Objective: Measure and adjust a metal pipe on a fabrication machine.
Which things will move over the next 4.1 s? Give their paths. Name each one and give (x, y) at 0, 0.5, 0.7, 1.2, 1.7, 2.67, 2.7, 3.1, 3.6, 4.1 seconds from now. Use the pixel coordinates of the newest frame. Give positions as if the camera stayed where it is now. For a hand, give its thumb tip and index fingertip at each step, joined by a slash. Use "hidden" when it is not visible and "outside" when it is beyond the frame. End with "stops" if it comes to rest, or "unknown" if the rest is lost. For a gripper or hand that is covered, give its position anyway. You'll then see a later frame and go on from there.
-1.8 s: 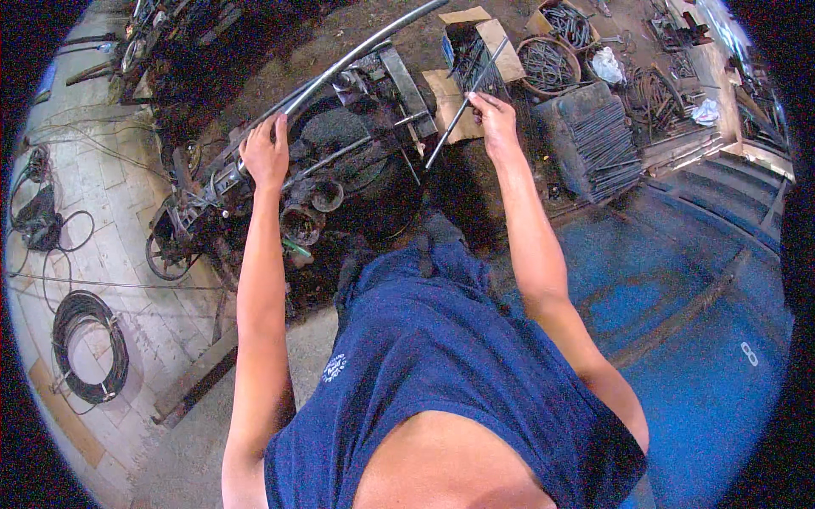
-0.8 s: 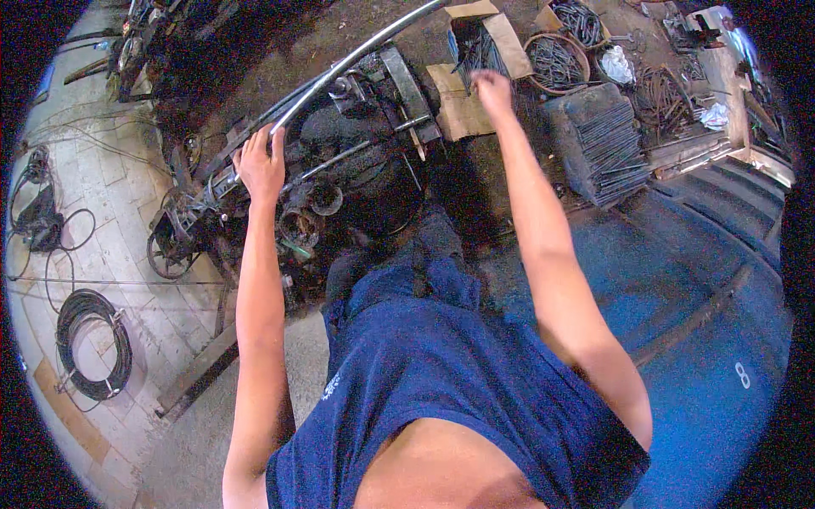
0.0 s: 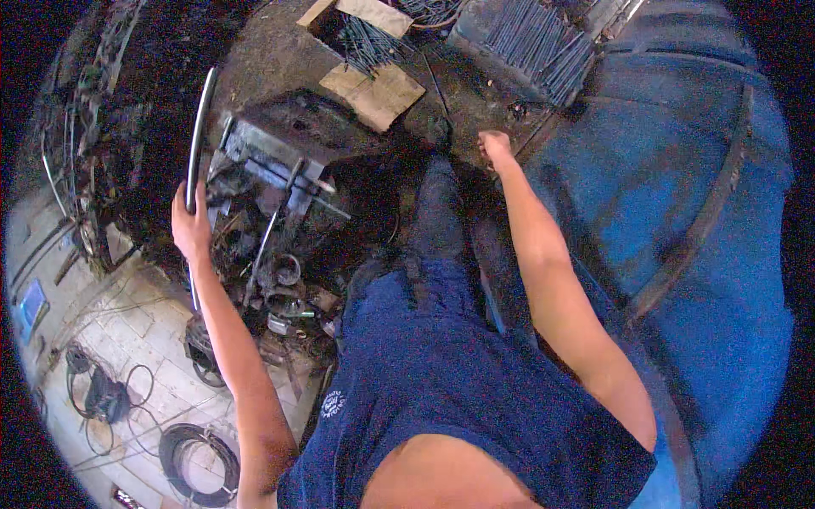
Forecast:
long steel handle bar: (196, 137) (159, 219) (155, 231) (157, 235) (156, 229) (200, 173) (198, 180) (207, 186) (218, 172) (212, 175)
short metal rod: hidden hidden hidden (514, 29) (519, 47) (347, 97) (348, 112) (310, 149) (289, 119) (278, 129)
left hand: (199, 185)/(186, 184) (177, 229)/(179, 229) (172, 237)/(178, 240) (173, 237)/(180, 239) (172, 234)/(182, 236) (199, 214)/(184, 206) (199, 222)/(185, 214) (206, 231)/(201, 242) (213, 229)/(207, 248) (212, 233)/(203, 240)
right hand: (480, 135)/(479, 139) (489, 37)/(498, 39) (494, 32)/(508, 34) (500, 34)/(515, 38) (518, 42)/(513, 44) (395, 129)/(396, 123) (388, 140)/(391, 137) (356, 146)/(378, 136) (307, 99)/(317, 84) (275, 129)/(280, 119)

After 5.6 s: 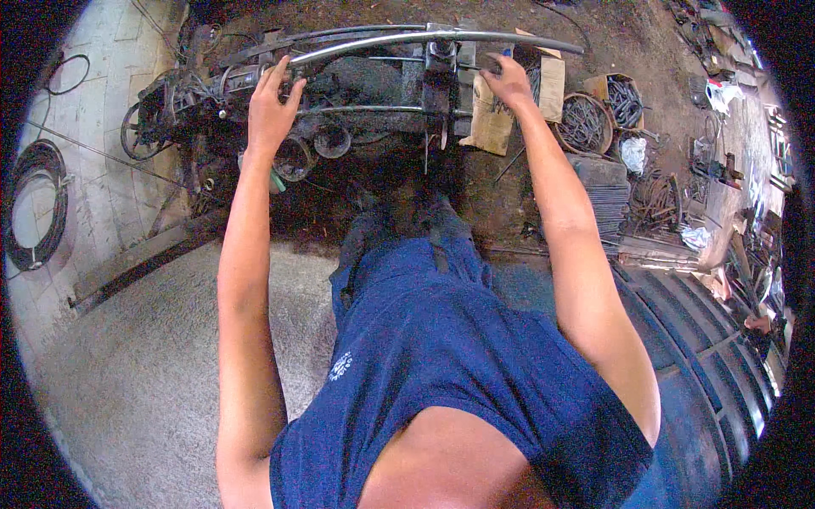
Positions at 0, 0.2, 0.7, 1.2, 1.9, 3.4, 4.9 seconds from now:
long steel handle bar: (433, 36) (430, 35) (434, 34) (424, 55) (400, 41) (437, 31) (444, 34)
short metal rod: (463, 66) (465, 66) (405, 59) stops
pink-handled brush: (443, 137) (443, 137) (443, 137) hidden hidden hidden (389, 166)
left hand: (304, 81)/(288, 55) (300, 84)/(285, 58) (300, 86)/(282, 56) (259, 199)/(232, 184) (231, 178)/(211, 159) (333, 33)/(316, 37) (246, 180)/(231, 163)
right hand: (485, 69)/(490, 58) (522, 69)/(529, 63) (539, 32)/(549, 16) (389, 114)/(401, 112) outside (578, 52)/(571, 63) (409, 185)/(408, 190)

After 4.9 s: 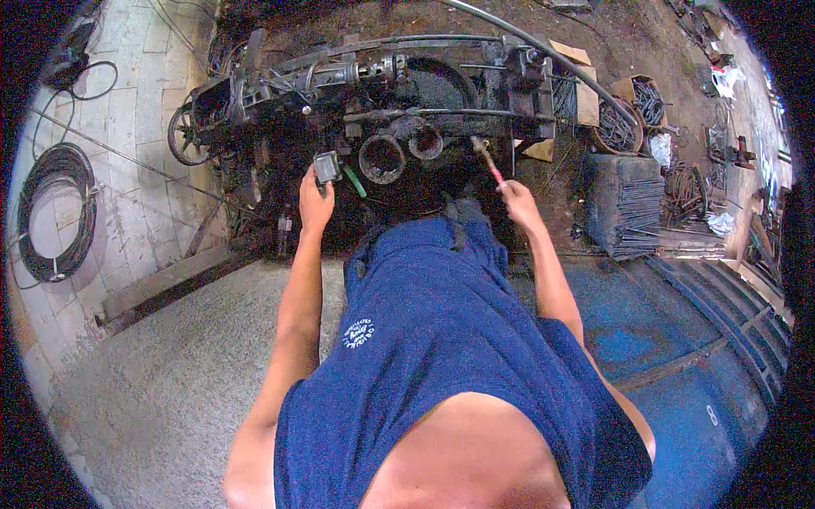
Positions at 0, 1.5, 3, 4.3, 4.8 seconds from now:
pink-handled brush: (490, 164) (491, 84) (485, 84) (463, 81) (471, 85)
left hand: (328, 183)/(311, 165) (333, 195)/(316, 178) (329, 210)/(313, 194) (327, 219)/(310, 205) (330, 217)/(312, 202)
right hand: (501, 185)/(498, 190) (493, 100)/(493, 107) (487, 101)/(487, 110) (462, 93)/(459, 104) (474, 102)/(476, 107)

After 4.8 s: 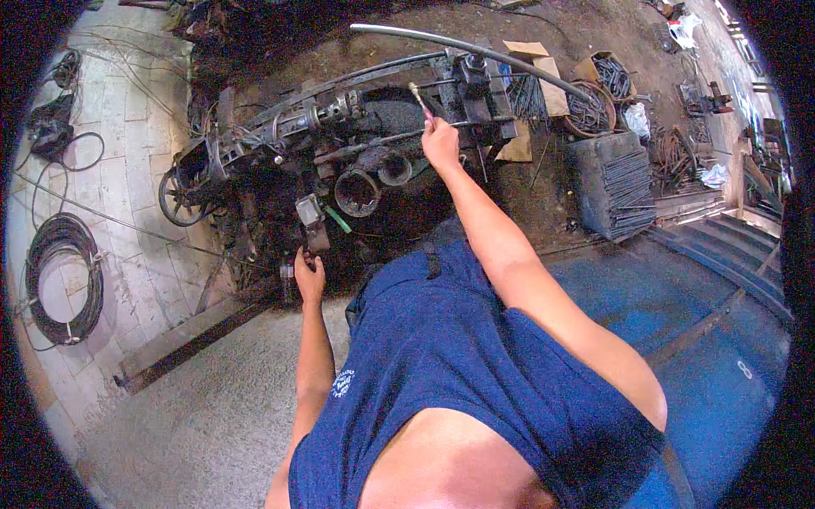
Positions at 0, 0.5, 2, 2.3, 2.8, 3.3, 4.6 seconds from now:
pink-handled brush: (422, 104) (490, 160) (492, 145) stops
thin metal rod: (481, 162) (481, 162) (477, 186) (398, 219) (232, 208) (213, 192) (197, 223)
left hand: (319, 257)/(301, 246) (315, 260)/(299, 249) (272, 229)/(256, 220) (225, 232)/(212, 222) (163, 195)/(168, 195) (168, 180)/(183, 183) (173, 173)/(185, 182)
right hand: (430, 120)/(433, 124) (494, 181)/(495, 181) (487, 202)/(482, 208) (421, 228)/(416, 224) (234, 194)/(241, 199) (222, 185)/(231, 182) (204, 199)/(201, 201)

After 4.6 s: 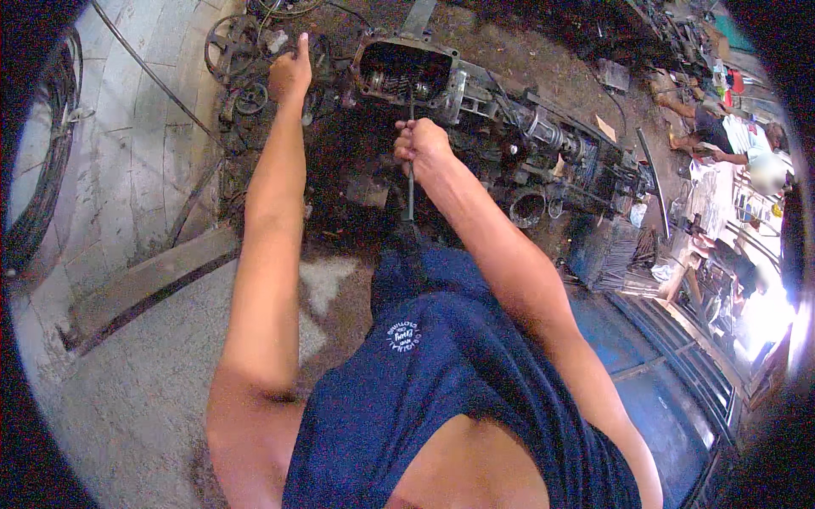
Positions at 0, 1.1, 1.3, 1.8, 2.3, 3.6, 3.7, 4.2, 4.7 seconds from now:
short metal rod: (610, 169) (610, 169) (610, 169) (610, 169) (610, 169) (610, 169) (610, 169) (599, 163) (590, 157)
thin metal rod: (411, 159) (420, 154) (427, 170) (533, 177) (589, 230) stops
spoked pulley wheel: (312, 76) (315, 69) (299, 77) (297, 86) stops
sliding vise carriage: (627, 188) (627, 188) (627, 188) (627, 188) (627, 188) (627, 188) (627, 185) (620, 183) (611, 178)
green-handled lever: (487, 214) (487, 214) (487, 214) (487, 214) (487, 214) (497, 212) (505, 213) stops
left hand: (305, 39)/(297, 60) (295, 27)/(282, 27) (302, 52)/(268, 46) (379, 94)/(351, 71) (446, 217)/(426, 209) (500, 199)/(468, 200) (537, 168)/(516, 159) (561, 109)/(553, 95) (557, 105)/(548, 90)
right hand: (408, 125)/(399, 124) (417, 120)/(409, 119) (419, 142)/(409, 144) (543, 218)/(538, 219) (581, 246)/(579, 245) (636, 179)/(632, 173) (634, 163)/(630, 154) (626, 157)/(619, 147) (609, 151)/(608, 150)

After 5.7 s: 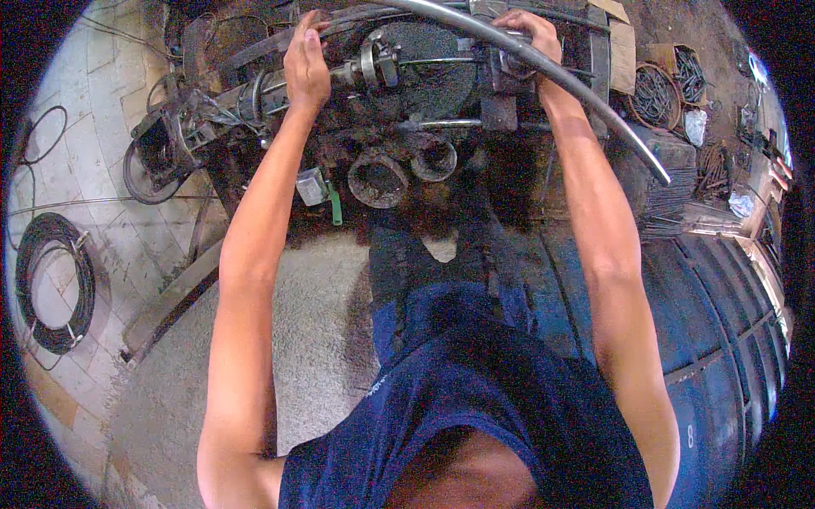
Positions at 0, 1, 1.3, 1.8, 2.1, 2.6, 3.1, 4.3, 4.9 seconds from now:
long steel handle bar: (535, 59) (529, 58) (526, 56) (532, 61) (539, 62) (552, 187) (534, 95) (525, 79) (522, 83)
sliding vise carriage: (506, 76) (503, 79) (502, 78) (503, 77) (501, 75) (498, 92) stops
left hand: (307, 31)/(316, 12) (308, 34)/(315, 14) (306, 34)/(314, 15) (308, 29)/(311, 10) (315, 24)/(304, 10) (335, 179)/(311, 164) (344, 202)/(331, 192) stops
right hand: (510, 26)/(503, 20) (517, 18)/(501, 30) (511, 20)/(498, 29) (513, 17)/(504, 22) (533, 15)/(523, 17) (573, 129)/(578, 119) (514, 20)/(535, 29) (512, 23)/(538, 19) (517, 18)/(536, 28)

